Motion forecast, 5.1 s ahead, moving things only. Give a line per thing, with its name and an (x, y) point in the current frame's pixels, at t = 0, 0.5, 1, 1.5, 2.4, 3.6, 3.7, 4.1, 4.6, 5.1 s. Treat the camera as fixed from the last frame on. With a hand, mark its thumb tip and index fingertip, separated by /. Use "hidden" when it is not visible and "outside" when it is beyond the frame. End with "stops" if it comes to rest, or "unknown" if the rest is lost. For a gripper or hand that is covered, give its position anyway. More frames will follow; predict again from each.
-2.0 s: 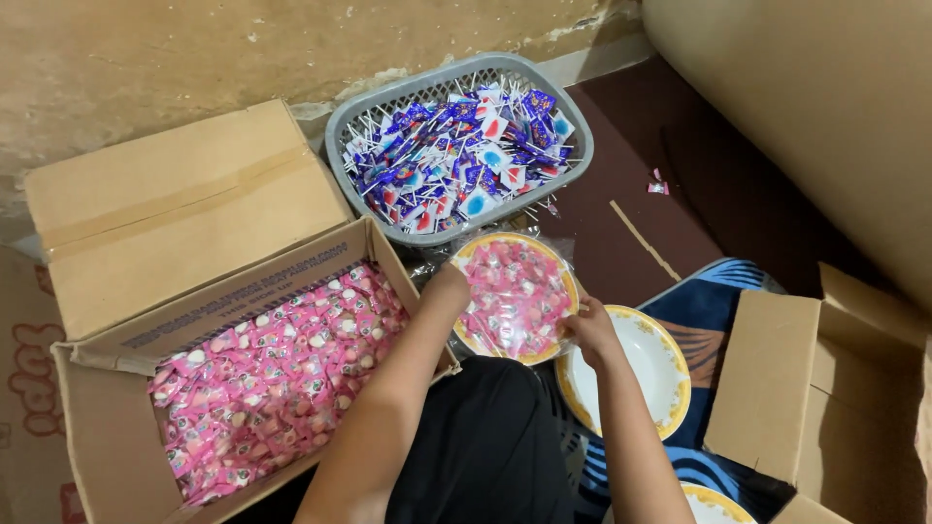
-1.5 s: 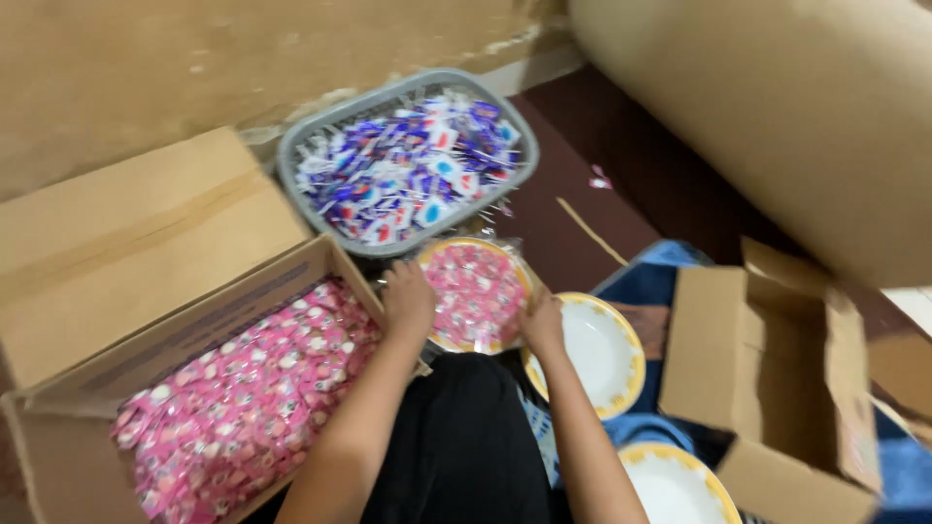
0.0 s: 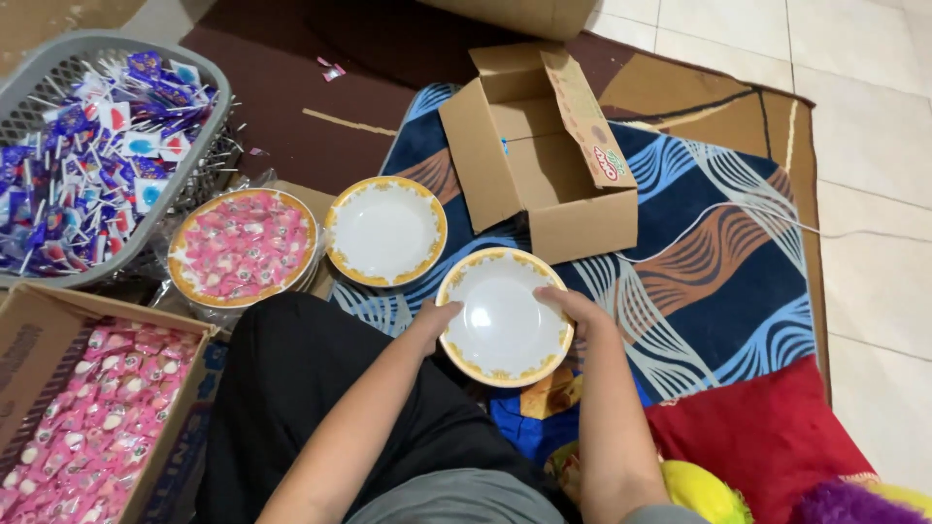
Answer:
stack of white gold-rimmed plates: (504, 317) (483, 284) (368, 170) (346, 157) outside stops
white gold-rimmed plate: (504, 316) (489, 291) (386, 199) (371, 192) (359, 198) outside outside hidden hidden hidden
left hand: (469, 305)/(451, 306) (437, 287)/(425, 283) (343, 214)/(327, 218) (334, 218)/(327, 232) (353, 229)/(311, 239) outside outside outside outside outside
right hand: (531, 291)/(544, 297) (518, 264)/(538, 277) (419, 181)/(440, 191) (411, 185)/(432, 190) (424, 187)/(432, 169) outside outside outside outside outside

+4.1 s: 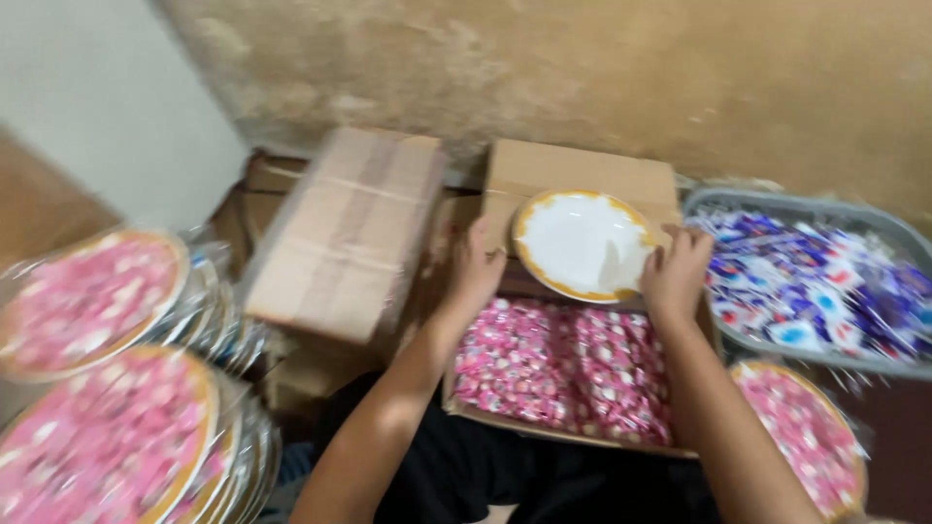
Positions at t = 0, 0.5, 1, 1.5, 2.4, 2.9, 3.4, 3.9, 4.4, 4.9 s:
white gold-rimmed plate: (585, 246) (585, 246) (585, 246) (585, 246) (585, 246) (812, 231) (857, 315) (711, 401) (685, 410) (670, 376)
clear plastic bag: (347, 233) (347, 233) (430, 204) (550, 202) (611, 282) (589, 274) (584, 281) (602, 283) (610, 286) (610, 282)
left hand: (503, 250)/(485, 219) (423, 306)/(431, 283) (440, 302)/(433, 296) (519, 296)/(519, 281) (557, 272)/(565, 249) (551, 272)/(563, 245) (574, 276)/(571, 259) (577, 276)/(572, 262) (575, 272)/(577, 262) (571, 279)/(573, 272)
right hand: (660, 255)/(666, 229) (455, 321)/(445, 285) (453, 303)/(447, 297) (602, 287)/(605, 281) (696, 285)/(708, 278) (754, 291)/(765, 272) (813, 321)/(787, 324) (675, 348)/(662, 351) (658, 354)/(649, 358) (674, 335)/(660, 349)

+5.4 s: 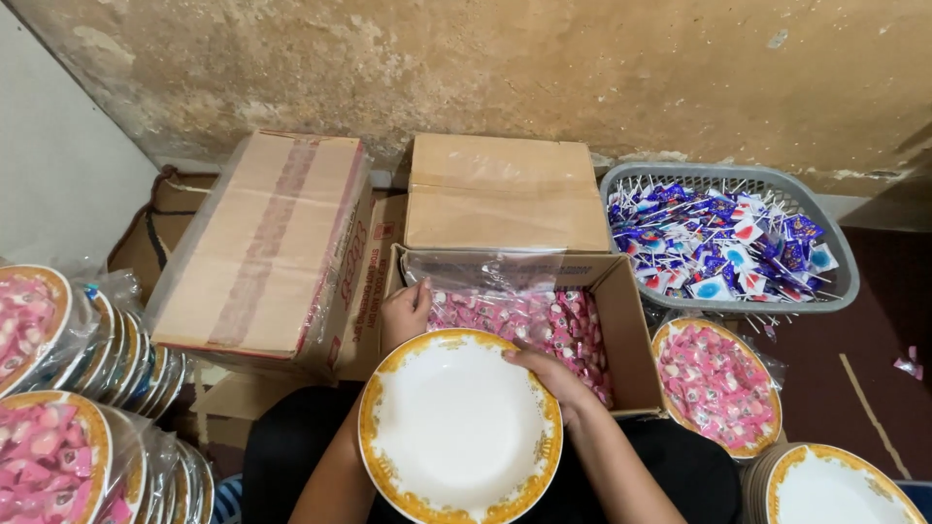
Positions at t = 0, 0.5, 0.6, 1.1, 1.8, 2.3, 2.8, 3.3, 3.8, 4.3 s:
white gold-rimmed plate: (460, 426) (497, 372) (499, 370) (511, 342) (503, 235) (495, 229) stops
clear plastic bag: (485, 282) (484, 277) (482, 274) (490, 256) (485, 189) stops
left hand: (431, 286)/(434, 287) (430, 290)/(431, 273) (431, 289)/(429, 268) (435, 313)/(423, 276) (426, 234)/(425, 202) (425, 258)/(418, 226) (463, 394)/(453, 342) (480, 338)/(484, 314) (474, 307)/(476, 298) (472, 319)/(470, 309)
right hand: (504, 350)/(508, 339) (551, 326)/(548, 330) (554, 323)/(550, 331) (578, 311)/(573, 316) (573, 227)/(571, 233) (554, 235)/(552, 241) (504, 394)/(506, 362) (527, 329)/(512, 298) (524, 309)/(526, 285) (533, 326)/(530, 293)

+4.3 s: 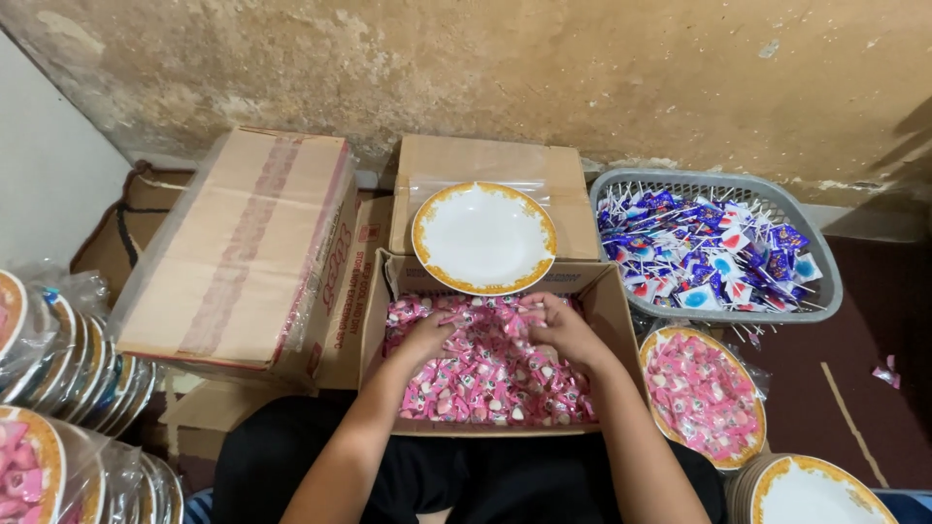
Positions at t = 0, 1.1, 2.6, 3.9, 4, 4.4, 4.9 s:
pink wrapped candy: (533, 313) (476, 238) stops
pink wrapped candy: hidden hidden hidden (479, 306) (501, 300) (519, 270) (498, 266)
left hand: (459, 327)/(457, 316) (455, 352)/(457, 335) (516, 333)/(515, 332) (445, 343)/(452, 329) (452, 341)/(454, 333) stops
right hand: (521, 336)/(519, 302) (505, 412)/(491, 395) (515, 360)/(509, 355) (495, 321)/(482, 310) (509, 311)/(499, 305) (529, 277)/(520, 273) (518, 288)/(505, 275)

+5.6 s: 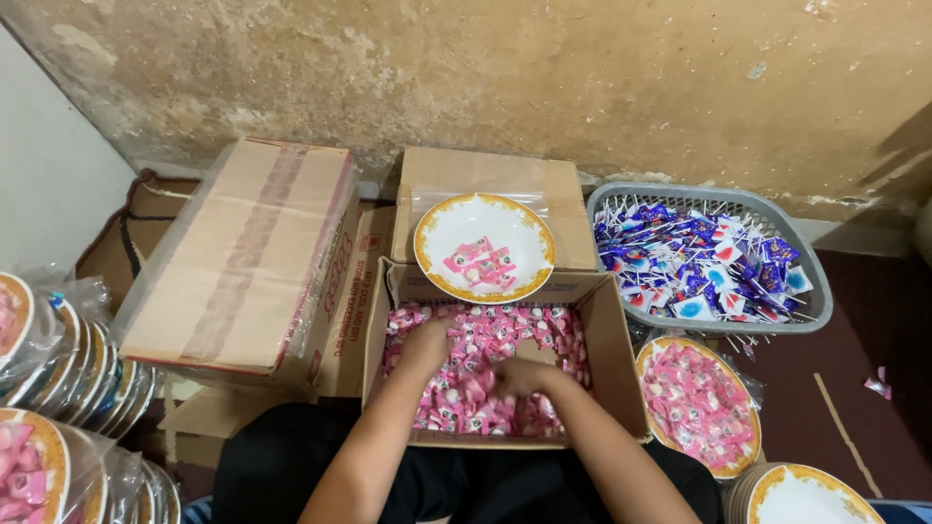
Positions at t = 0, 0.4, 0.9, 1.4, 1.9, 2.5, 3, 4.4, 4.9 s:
pink wrapped candy: hidden hidden hidden hidden hidden (514, 315) (508, 282) hidden hidden
pink wrapped candy: hidden hidden hidden hidden hidden (446, 316) (450, 319) (410, 293) (433, 289)
left hand: (454, 348)/(460, 335) (477, 339)/(486, 325) (463, 298)/(469, 288) (489, 361)/(483, 364) (465, 383)/(473, 374) (457, 329)/(454, 322) (462, 332)/(461, 324) (415, 291)/(413, 284) (433, 294)/(440, 277)
right hand: (494, 403)/(496, 395) (507, 350)/(501, 344) (508, 363)/(504, 355) (510, 337)/(505, 328) (507, 318)/(508, 321) (517, 333)/(507, 299) (503, 296)/(506, 267) (491, 343)/(494, 334) (498, 357)/(492, 340)

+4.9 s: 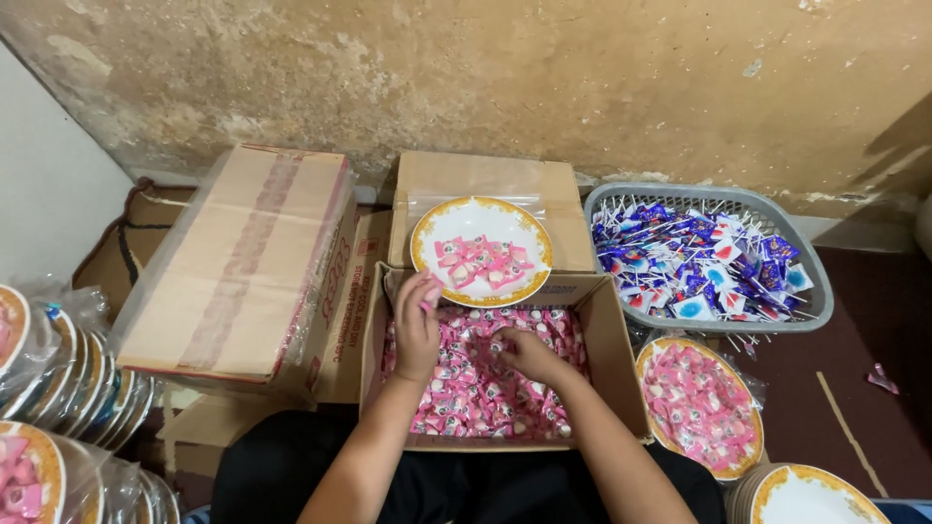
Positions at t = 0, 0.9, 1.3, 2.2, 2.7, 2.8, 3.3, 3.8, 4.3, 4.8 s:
pink wrapped candy: hidden hidden hidden hidden hidden hidden (431, 312) (412, 295) (429, 271) (446, 248)
left hand: (431, 299)/(437, 282) (449, 380)/(454, 353) (441, 382)/(448, 361) (462, 345)/(453, 323) (454, 344)/(447, 327) (455, 344)/(450, 326) (442, 322)/(432, 309) (420, 301)/(412, 284) (486, 272)/(480, 241) (508, 296)/(495, 272)
right hand: (498, 360)/(492, 343) (504, 351)/(504, 327) (498, 354)/(493, 331) (515, 302)/(505, 280) (529, 334)/(528, 324) (514, 380)/(509, 348) (489, 392)/(477, 372) (497, 360)/(496, 345) stops

